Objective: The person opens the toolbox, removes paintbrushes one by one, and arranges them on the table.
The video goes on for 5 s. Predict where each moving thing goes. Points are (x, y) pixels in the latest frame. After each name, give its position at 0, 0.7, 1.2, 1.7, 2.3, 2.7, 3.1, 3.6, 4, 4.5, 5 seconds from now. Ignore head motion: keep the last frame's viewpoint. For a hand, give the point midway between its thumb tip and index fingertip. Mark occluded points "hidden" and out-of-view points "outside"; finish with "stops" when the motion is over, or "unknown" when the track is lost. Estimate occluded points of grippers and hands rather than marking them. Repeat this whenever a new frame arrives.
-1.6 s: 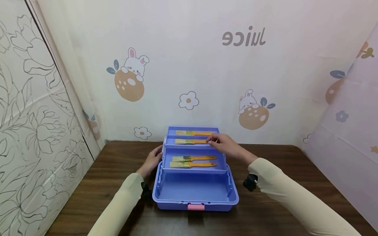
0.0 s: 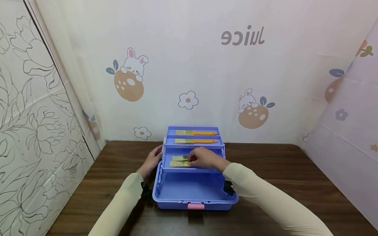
orange-handled paintbrush: (193, 164) (193, 165) (193, 164) (195, 159) (201, 153) (206, 149) (215, 146) (225, 149) (231, 148) (235, 150) (237, 153)
right hand: (193, 165) (194, 166) (193, 165) (195, 159) (202, 152) (208, 146) (217, 144) (227, 145) (234, 143) (237, 145) (240, 147)

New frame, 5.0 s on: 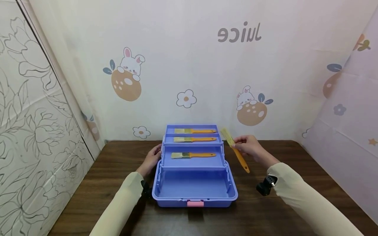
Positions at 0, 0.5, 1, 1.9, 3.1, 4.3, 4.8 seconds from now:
orange-handled paintbrush: (235, 150) (237, 155) (237, 161) (236, 168) stops
right hand: (239, 144) (242, 150) (242, 157) (241, 165) (241, 168) (242, 169) (246, 162)

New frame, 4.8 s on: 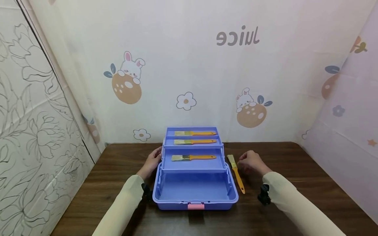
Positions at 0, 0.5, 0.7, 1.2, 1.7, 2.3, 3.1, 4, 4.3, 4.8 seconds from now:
right hand: (246, 163) (241, 154) (239, 153) (237, 150) (234, 147) (226, 146) (213, 149) (199, 157) stops

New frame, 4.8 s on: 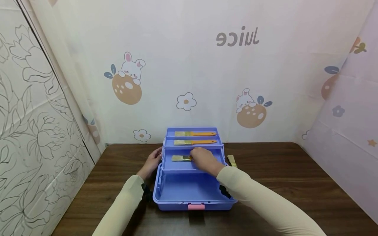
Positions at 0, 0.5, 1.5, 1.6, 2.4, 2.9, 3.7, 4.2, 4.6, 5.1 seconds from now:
orange-handled paintbrush: (194, 158) (194, 159) (193, 161) (193, 161) (200, 158) (206, 154) (218, 147) (229, 146) (237, 145) (245, 149)
right hand: (197, 159) (197, 160) (195, 161) (195, 161) (204, 159) (211, 155) (224, 147) (233, 145) (241, 144) (250, 148)

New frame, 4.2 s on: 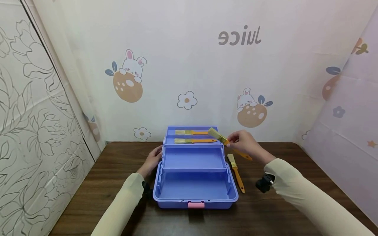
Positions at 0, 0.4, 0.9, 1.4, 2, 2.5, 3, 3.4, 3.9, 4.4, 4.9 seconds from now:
orange-handled paintbrush: (230, 145) (237, 145) (246, 148) (250, 154) (250, 163) (250, 168) (249, 169) stops
right hand: (234, 144) (241, 144) (250, 147) (255, 154) (257, 163) (256, 167) (255, 169) stops

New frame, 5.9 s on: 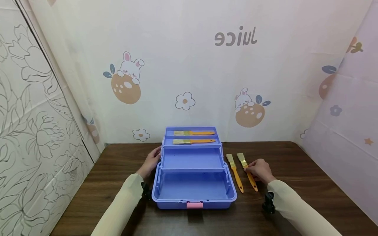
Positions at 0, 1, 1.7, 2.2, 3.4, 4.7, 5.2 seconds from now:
right hand: (254, 171) (256, 169) (248, 146) (237, 137) (212, 133) (197, 142) (197, 141)

